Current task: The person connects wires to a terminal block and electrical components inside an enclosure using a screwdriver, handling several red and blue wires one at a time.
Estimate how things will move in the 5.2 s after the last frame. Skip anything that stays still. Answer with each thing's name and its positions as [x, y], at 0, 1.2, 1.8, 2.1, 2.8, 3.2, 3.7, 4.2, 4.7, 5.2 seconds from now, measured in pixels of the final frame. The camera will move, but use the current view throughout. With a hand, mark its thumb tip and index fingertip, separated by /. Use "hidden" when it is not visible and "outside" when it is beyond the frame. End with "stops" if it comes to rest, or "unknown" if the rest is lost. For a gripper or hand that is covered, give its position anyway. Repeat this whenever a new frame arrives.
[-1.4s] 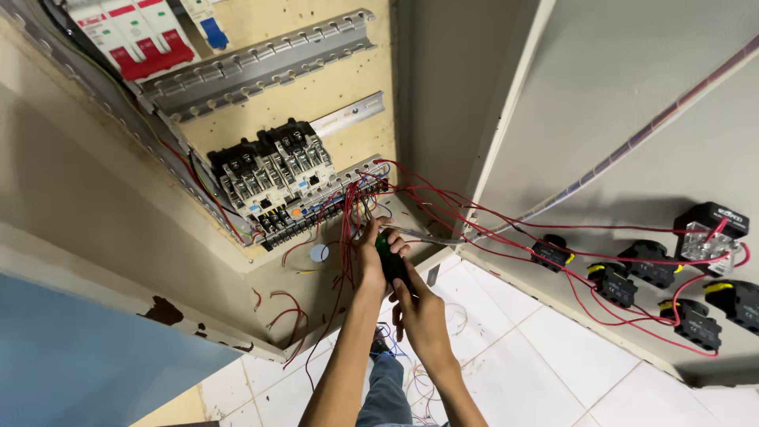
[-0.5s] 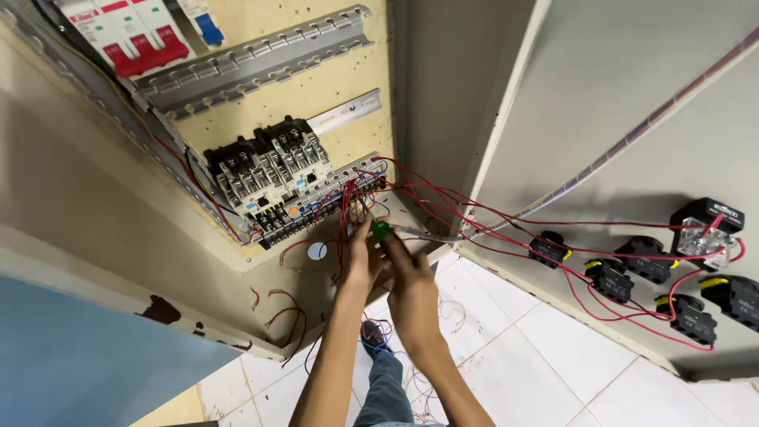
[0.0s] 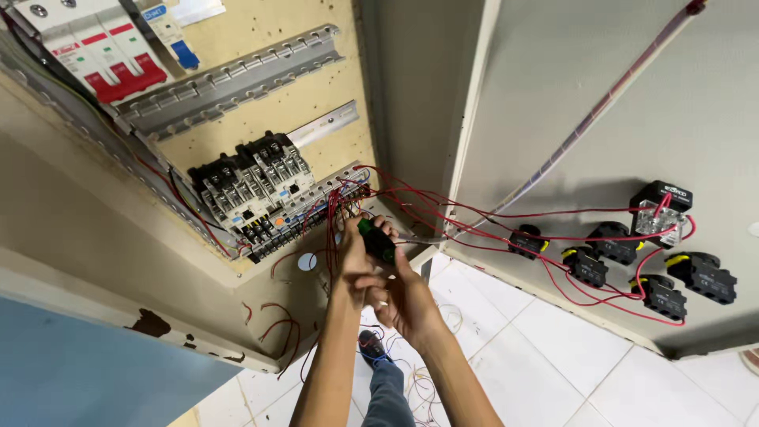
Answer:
green and black screwdriver: [368, 229] [360, 252] [360, 252] [360, 251] [356, 247] [360, 236] [371, 230] [358, 240] [378, 264] [435, 265]
bunch of loose red wires: [332, 234] [332, 234] [332, 234] [332, 234] [332, 234] [332, 234] [328, 224] [312, 216] [315, 222] [322, 218]
left hand: [365, 220]/[368, 221] [353, 231]/[363, 222] [354, 232]/[362, 222] [356, 234]/[362, 221] [353, 228]/[358, 216] [361, 219]/[362, 216] [337, 213]/[323, 215] [325, 209]/[325, 206] [347, 194]/[351, 209] [343, 203]/[346, 201]
right hand: [399, 249]/[364, 259] [373, 290]/[379, 264] [372, 289]/[378, 265] [372, 289]/[377, 264] [371, 269]/[372, 266] [364, 278]/[361, 253] [376, 263]/[374, 256] [362, 268]/[369, 243] [383, 301]/[388, 251] [431, 292]/[439, 260]

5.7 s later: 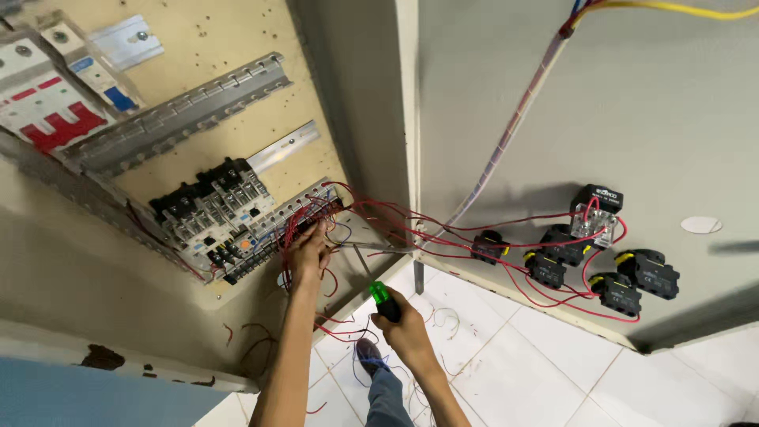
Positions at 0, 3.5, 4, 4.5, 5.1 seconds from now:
green and black screwdriver: [378, 291] hidden hidden outside [625, 399]
bunch of loose red wires: [292, 241] [325, 259] stops
left hand: [323, 224]/[325, 222] [295, 287]/[297, 272] [363, 352]/[368, 327] [483, 316]/[499, 315] [575, 228]/[599, 176]

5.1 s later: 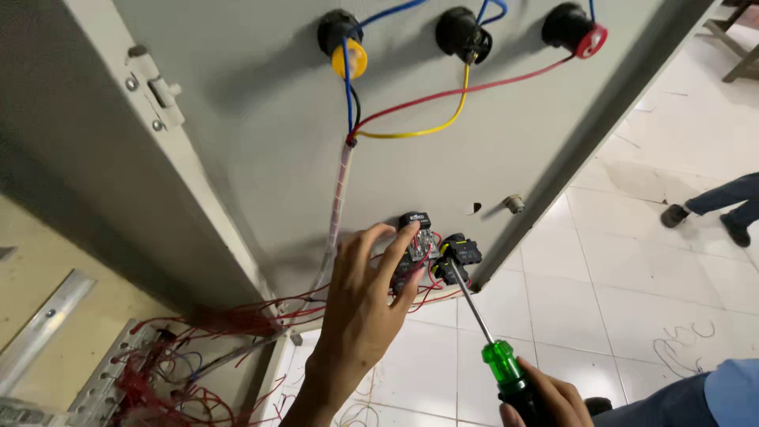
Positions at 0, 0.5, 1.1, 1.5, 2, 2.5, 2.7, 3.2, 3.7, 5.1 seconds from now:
green and black screwdriver: [498, 353] [473, 345] [479, 342] [483, 349] [494, 344] [474, 347] [471, 340] [459, 357] [458, 363] [477, 338]
left hand: [416, 267]/[413, 225] [423, 265]/[420, 221] [418, 258]/[416, 221] [418, 260]/[412, 219] [401, 249]/[415, 238] [403, 234]/[416, 230] [404, 227]/[415, 220] [403, 239]/[422, 226] [403, 231]/[415, 231] [402, 228]/[415, 225]
right hand: [507, 403]/[521, 361] [473, 387]/[493, 354] [499, 382]/[480, 360] [491, 397]/[510, 352] [511, 404]/[535, 367] [467, 397]/[493, 360] [478, 395]/[493, 359] [474, 405]/[480, 373] [461, 416]/[467, 382] [489, 399]/[514, 353]

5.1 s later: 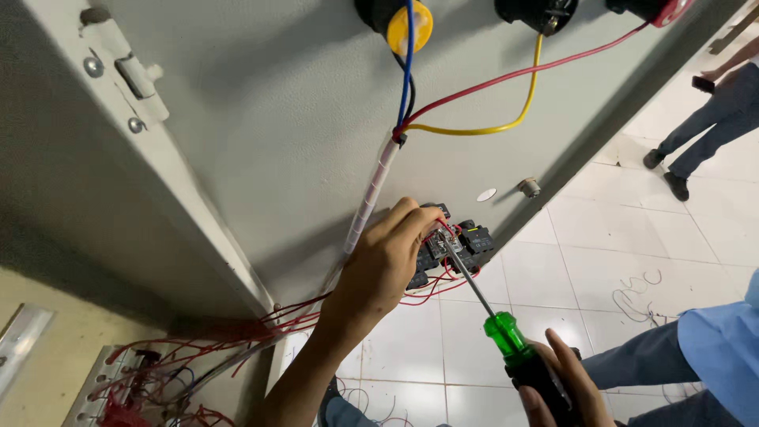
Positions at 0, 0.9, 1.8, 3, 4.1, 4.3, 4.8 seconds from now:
green and black screwdriver: [500, 326] [506, 337] [505, 319] [493, 321] [517, 360] [504, 351] [502, 345]
right hand: [520, 388]/[541, 339] [515, 385]/[523, 381] [522, 374]/[552, 339] [521, 379]/[523, 345] [548, 423]/[524, 408] [515, 406]/[515, 393] [522, 393]/[507, 390]

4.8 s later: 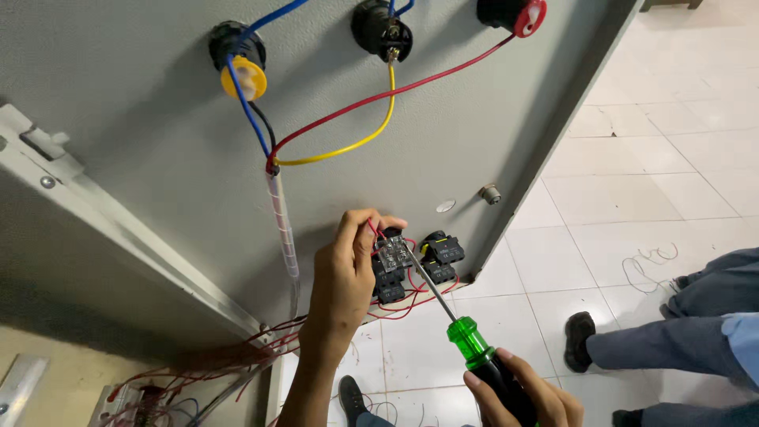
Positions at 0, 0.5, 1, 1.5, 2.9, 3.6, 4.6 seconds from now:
green and black screwdriver: [463, 331] [457, 315] [464, 312] [465, 311] [450, 335] [507, 360] [531, 379]
short red jumper wire: [374, 229] [381, 224] [399, 219] [388, 221] [354, 244] [401, 378] [480, 291]
left hand: [370, 224]/[384, 225] [366, 219]/[380, 226] [375, 220]/[390, 227] [372, 219]/[382, 234] [342, 249]/[355, 253] [394, 386]/[391, 395] [452, 313]/[457, 301]
right hand: [488, 374]/[468, 373] [478, 396]/[474, 338] [485, 369]/[501, 325] [494, 351]/[477, 337] [470, 382]/[482, 343] [523, 405]/[502, 409] [526, 419]/[513, 410]

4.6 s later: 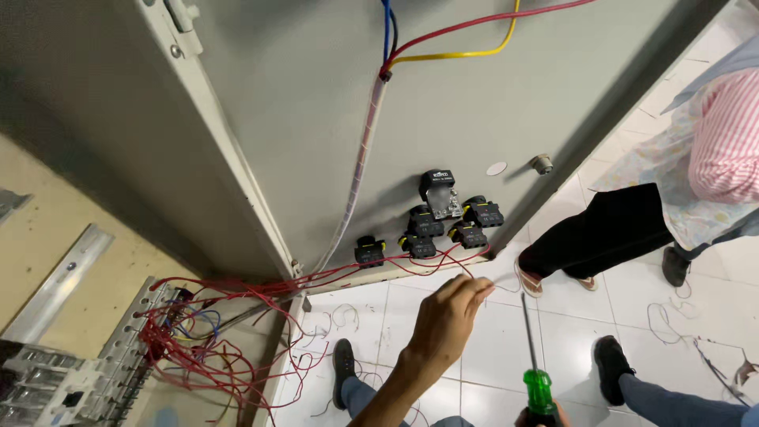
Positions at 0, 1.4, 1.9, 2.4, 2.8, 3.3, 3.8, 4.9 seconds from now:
green and black screwdriver: [537, 380] [441, 322] [441, 318] [441, 323] [442, 323] [446, 318] [446, 322] [444, 310]
left hand: [483, 291]/[491, 281] [404, 262]/[416, 273] [412, 236]/[404, 268] [412, 241]/[404, 269] [412, 242]/[402, 272] [410, 249]/[421, 279] [414, 256]/[427, 271] [405, 250]/[411, 249]
right hand: [523, 414]/[510, 404] [439, 361]/[455, 331] [450, 359]/[455, 331] [429, 368]/[456, 330] [427, 356]/[458, 375] [454, 360]/[456, 333] [457, 360]/[445, 331] [443, 360]/[475, 321]

